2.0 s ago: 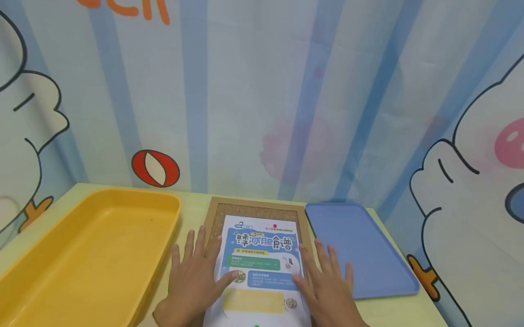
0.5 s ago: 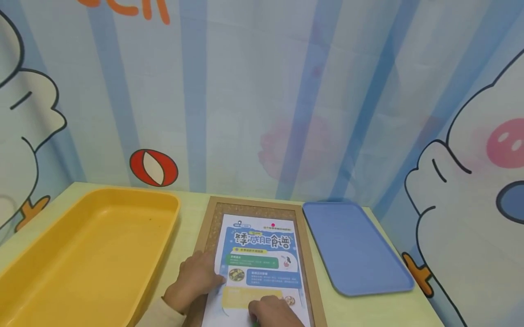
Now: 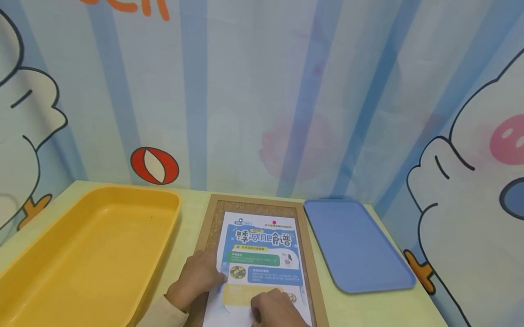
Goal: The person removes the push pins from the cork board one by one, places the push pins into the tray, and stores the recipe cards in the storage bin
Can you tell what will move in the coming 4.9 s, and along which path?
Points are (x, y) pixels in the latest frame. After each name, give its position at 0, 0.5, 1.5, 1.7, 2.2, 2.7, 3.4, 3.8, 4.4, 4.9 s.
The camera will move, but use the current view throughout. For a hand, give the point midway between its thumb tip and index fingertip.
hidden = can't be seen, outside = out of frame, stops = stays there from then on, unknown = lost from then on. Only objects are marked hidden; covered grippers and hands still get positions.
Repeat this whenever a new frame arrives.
green push pin: hidden hidden hidden hidden (292, 264) (310, 252) (344, 246) (353, 248) (355, 250) hidden
left hand: (227, 258) (226, 267) (229, 272) stops
right hand: (254, 313) (251, 313) (253, 303) (263, 287) (287, 251) (313, 231) (345, 227) (348, 232) (348, 242) (346, 247)

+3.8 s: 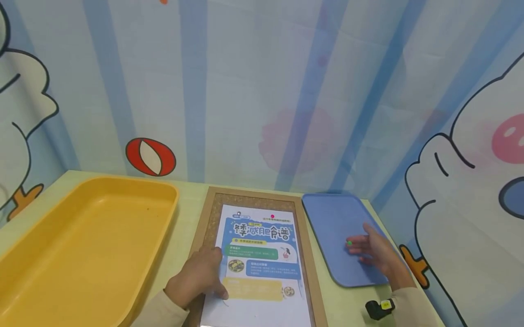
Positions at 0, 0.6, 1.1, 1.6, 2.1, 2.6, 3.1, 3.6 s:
right hand: (345, 227) (345, 237) (343, 241) (343, 243) (343, 244) (345, 242) (319, 218) unknown

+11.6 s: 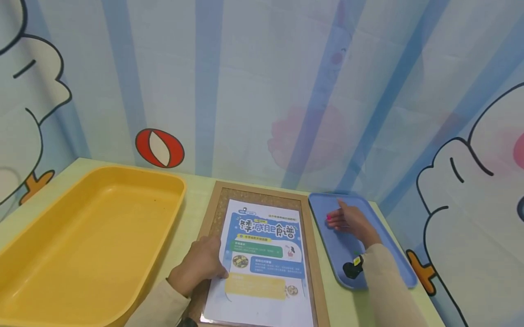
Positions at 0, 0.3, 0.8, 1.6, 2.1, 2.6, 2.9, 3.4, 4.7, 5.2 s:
pink push pin: (329, 218) (340, 221) (355, 228) (356, 240) (355, 244) hidden hidden hidden (355, 249) (355, 249)
right hand: (326, 205) (336, 208) (350, 219) (348, 237) (347, 240) (348, 242) (348, 242) (348, 242) (347, 235) (320, 216)

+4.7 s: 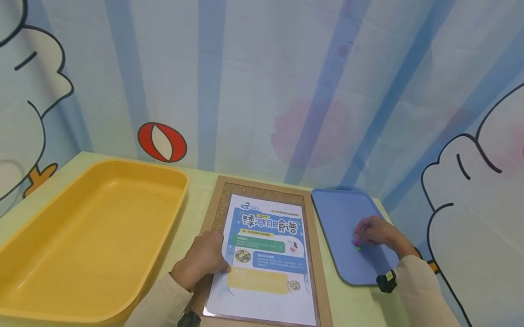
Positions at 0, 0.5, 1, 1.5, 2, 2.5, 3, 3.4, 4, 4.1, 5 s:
right hand: (349, 231) (323, 213) (293, 199) (266, 195) (257, 200) (249, 202) stops

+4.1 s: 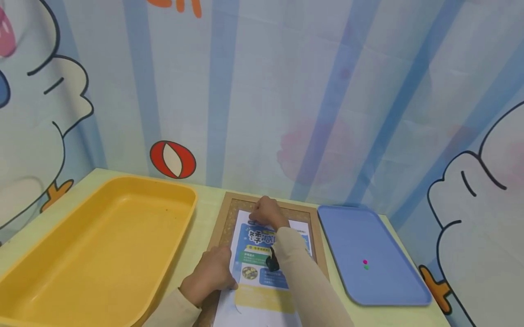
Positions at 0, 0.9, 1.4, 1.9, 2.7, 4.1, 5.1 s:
right hand: (255, 214) (252, 216) (253, 214) (252, 216) (253, 214) (255, 213) (280, 198)

